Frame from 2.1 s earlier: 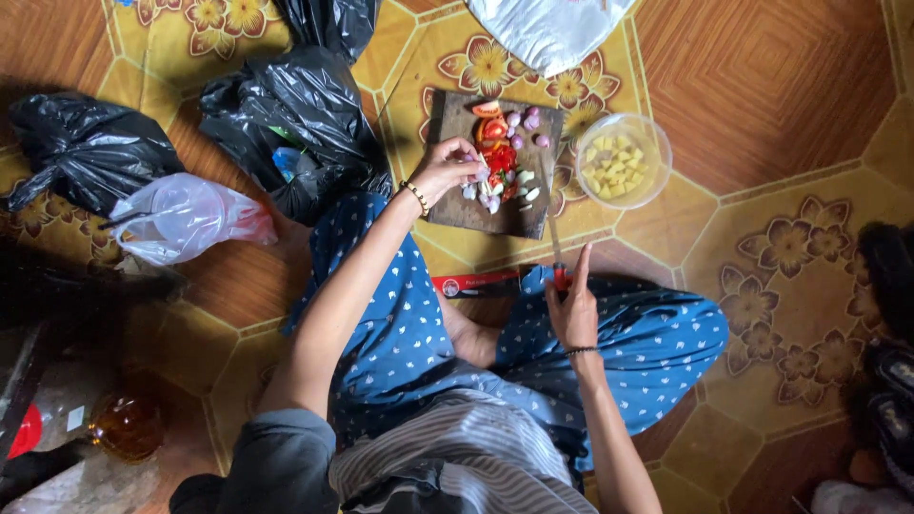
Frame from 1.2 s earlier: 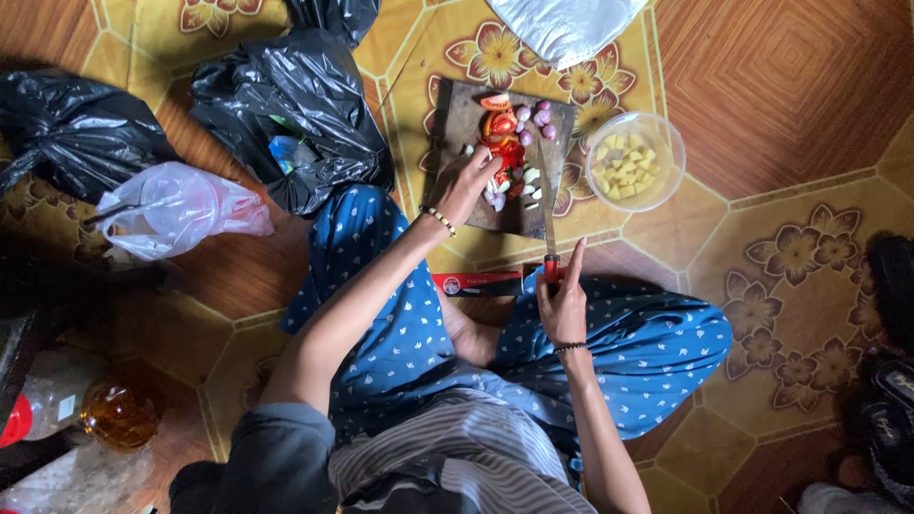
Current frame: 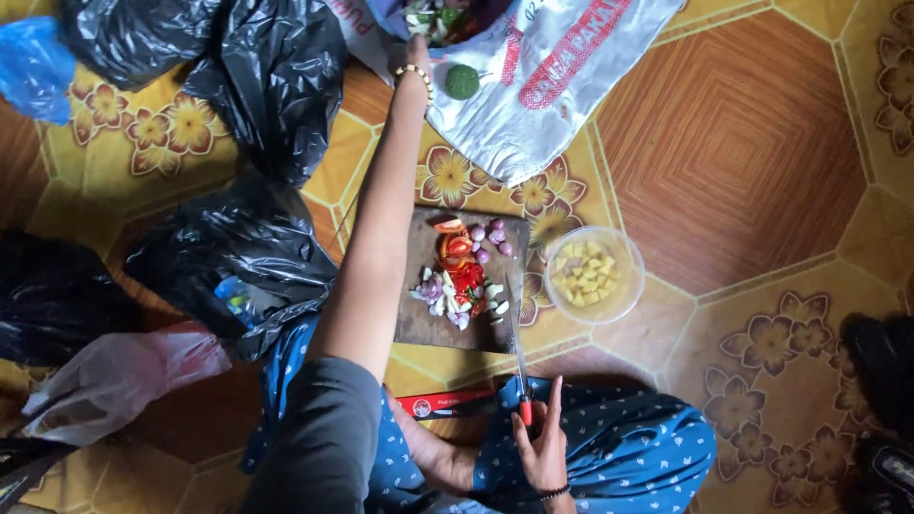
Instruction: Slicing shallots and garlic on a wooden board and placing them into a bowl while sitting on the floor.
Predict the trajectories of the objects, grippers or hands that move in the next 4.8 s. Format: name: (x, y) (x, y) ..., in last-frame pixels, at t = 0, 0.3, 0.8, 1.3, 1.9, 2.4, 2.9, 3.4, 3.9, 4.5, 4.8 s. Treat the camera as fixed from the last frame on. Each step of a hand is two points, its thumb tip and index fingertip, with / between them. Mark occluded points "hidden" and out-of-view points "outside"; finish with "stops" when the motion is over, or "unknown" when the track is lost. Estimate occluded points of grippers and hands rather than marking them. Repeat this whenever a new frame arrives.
red-handled kitchen knife: (520, 368) (522, 371) (521, 378) (510, 375) (459, 385) (446, 340) (444, 344) (489, 312) (559, 181) (584, 191) (630, 239)
purple plastic bowl: (443, 11) (476, 24) (547, 81) (534, 124) stops
handful of sliced shallots: (430, 291) (430, 291) (430, 291) (430, 291) (425, 273) (421, 273) (422, 280) (463, 241) (520, 128) (507, 124) (507, 124)
left hand: (420, 26)/(411, 39) (446, 42)/(450, 58) (496, 121)/(488, 140) (414, 221)/(422, 206) (413, 265)/(427, 255) (418, 273)/(423, 260) (419, 282)/(421, 269) (461, 234)/(465, 220) (510, 104)/(523, 94) (491, 137)/(493, 125) (490, 135)/(493, 127)
right hand: (516, 420)/(560, 379) (515, 423)/(560, 381) (514, 428)/(558, 386) (519, 424)/(523, 398) (475, 420)/(473, 403) (461, 364)/(458, 353) (461, 373)/(453, 361) (503, 340)/(499, 324) (571, 207)/(577, 201) (615, 242)/(596, 201) (644, 271)/(638, 242)

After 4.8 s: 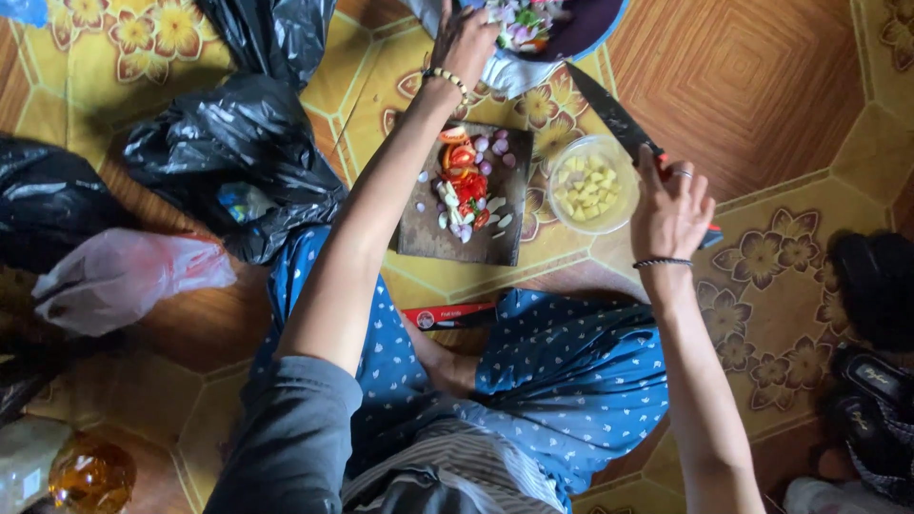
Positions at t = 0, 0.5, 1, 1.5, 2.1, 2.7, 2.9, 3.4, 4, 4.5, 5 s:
red-handled kitchen knife: (638, 143) (603, 232) (565, 287) (536, 275) (517, 298) (523, 298) (524, 300) (528, 304) (519, 299) (442, 289) (444, 255)
few shallot slices: (461, 230) (461, 230) (461, 230) (461, 230) (446, 213) (428, 207) (446, 139) hidden hidden hidden hidden
peeled shallot: (481, 144) (481, 144) (453, 154) (425, 164) (416, 184) hidden hidden hidden hidden (376, 173) (378, 195)
left hand: (496, 40)/(499, 31) (450, 138)/(456, 137) (491, 120)/(488, 111) (426, 153)/(431, 147) (467, 214)/(441, 186) (442, 201)/(439, 200) (463, 136)/(457, 132) outside (436, 166)/(437, 165) (386, 180)/(376, 168) (385, 197)/(377, 190)
right hand: (651, 175)/(646, 145) (608, 282)/(615, 254) (565, 332)/(571, 306) (539, 319)/(546, 294) (529, 339)/(531, 316) (534, 335)/(535, 314) (535, 338)/(538, 315) (539, 343)/(541, 318) (526, 336)/(529, 308) (458, 315)/(456, 288) (455, 289)/(458, 257)

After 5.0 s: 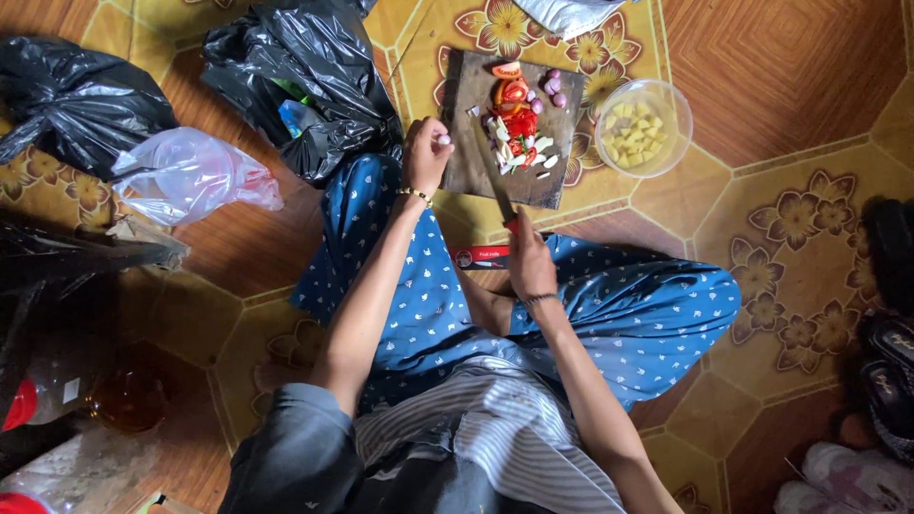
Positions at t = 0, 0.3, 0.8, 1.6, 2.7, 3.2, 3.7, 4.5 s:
red-handled kitchen knife: (504, 201) (491, 182) (498, 201) (503, 203) (497, 203) (501, 211) (512, 215) (544, 201)
wooden cutting board: (513, 130) (513, 130) (513, 130) (513, 130) (513, 130) (513, 130) (513, 130) (514, 161)
peeled shallot: (443, 140) (457, 147) (474, 149) (477, 154) (479, 150) (477, 152) (480, 144) (482, 187)
left hand: (450, 143)/(445, 134) (463, 150)/(461, 140) (477, 153)/(478, 148) (477, 155)/(477, 159) (480, 150)/(480, 156) (476, 152)/(477, 159) (481, 154)/(481, 153) (460, 202)/(454, 170)
right hand: (511, 235)/(517, 205) (497, 217)/(505, 185) (503, 234)/(509, 226) (507, 237)/(515, 235) (501, 236)/(511, 229) (503, 244)/(511, 239) (514, 242)/(522, 238) (546, 231)/(554, 233)

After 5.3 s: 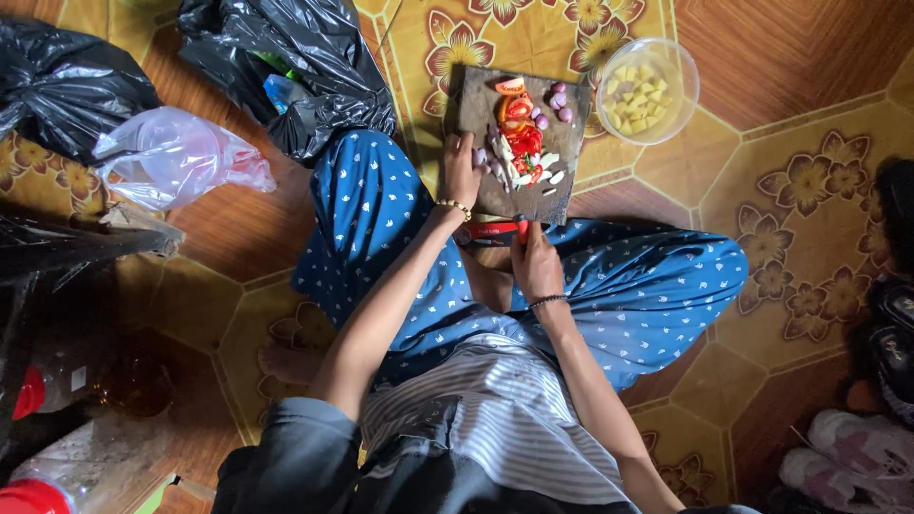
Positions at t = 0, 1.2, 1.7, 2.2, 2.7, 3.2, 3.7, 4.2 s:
red-handled kitchen knife: (517, 208) (504, 219) (504, 218) (500, 218) (508, 221) (510, 231) (505, 227) (501, 223)
peeled shallot: (541, 123) (541, 123) (541, 123) (541, 123) (541, 123) (538, 129) (535, 133) (473, 163)
left hand: (484, 168)/(476, 137) (474, 159)/(475, 158) (471, 162)/(473, 161) (470, 163)/(472, 162) (475, 167)/(476, 163) (560, 117)/(555, 121) (485, 124)/(492, 120) (468, 158)/(467, 156)
right hand: (515, 239)/(525, 234) (505, 245)/(516, 240) (505, 248)/(516, 244) (502, 248)/(512, 242) (506, 243)/(515, 243) (507, 262)/(518, 246) (503, 257)/(513, 249) (500, 253)/(511, 249)

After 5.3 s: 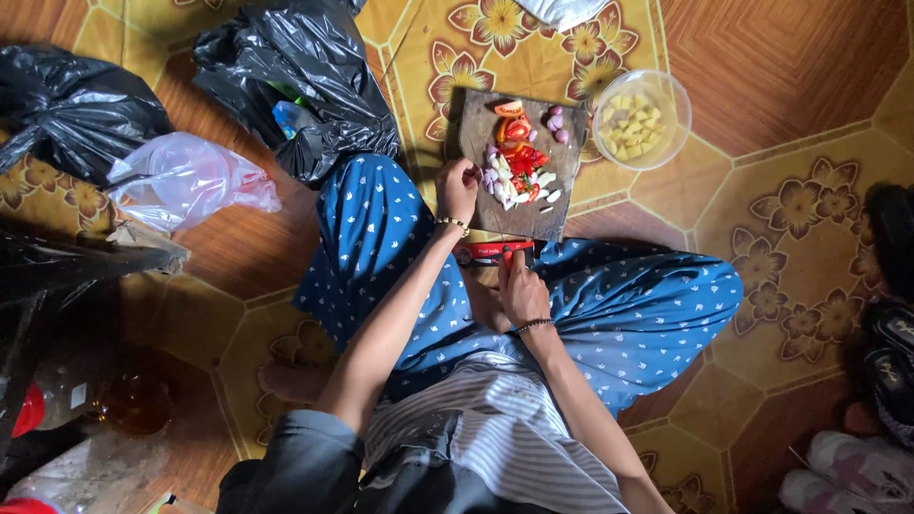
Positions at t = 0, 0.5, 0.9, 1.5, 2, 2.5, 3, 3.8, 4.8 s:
left hand: (476, 177)/(476, 176) (474, 179)/(474, 173) (473, 178)/(475, 172) (471, 180)/(470, 176) (471, 174)/(472, 171) (470, 173)/(471, 172) (470, 171)/(471, 170) (469, 181)/(470, 180) (559, 118)/(560, 128)

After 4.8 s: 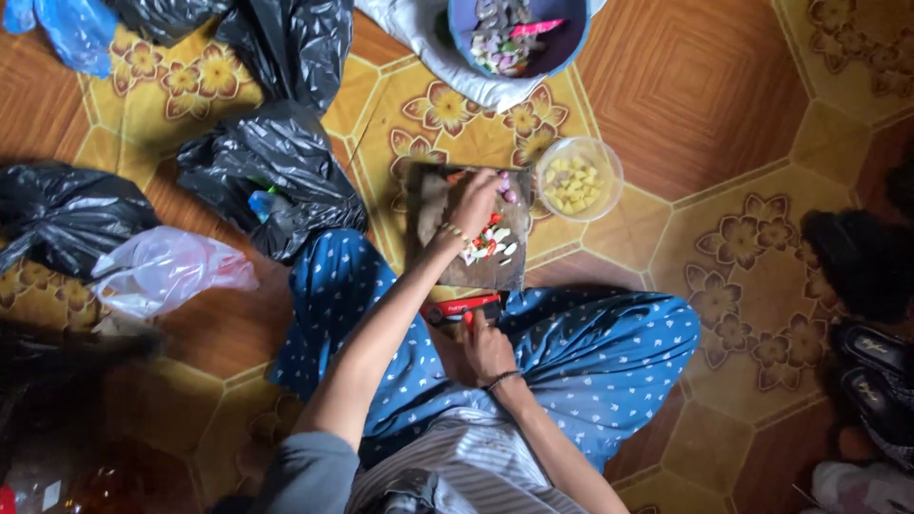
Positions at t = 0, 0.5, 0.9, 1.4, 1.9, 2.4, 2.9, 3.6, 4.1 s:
peeled shallot: (503, 186) (459, 209) (429, 225) (436, 233) (440, 228) (437, 240) (433, 244) (442, 235) (440, 241)
left hand: (501, 181)/(503, 190) (523, 200)/(518, 202) (432, 229)/(436, 223) (440, 235)/(434, 231) (436, 235)/(429, 235) (435, 245)/(435, 239) (428, 247)/(427, 241) (436, 246)/(442, 242) (436, 250)/(440, 253)

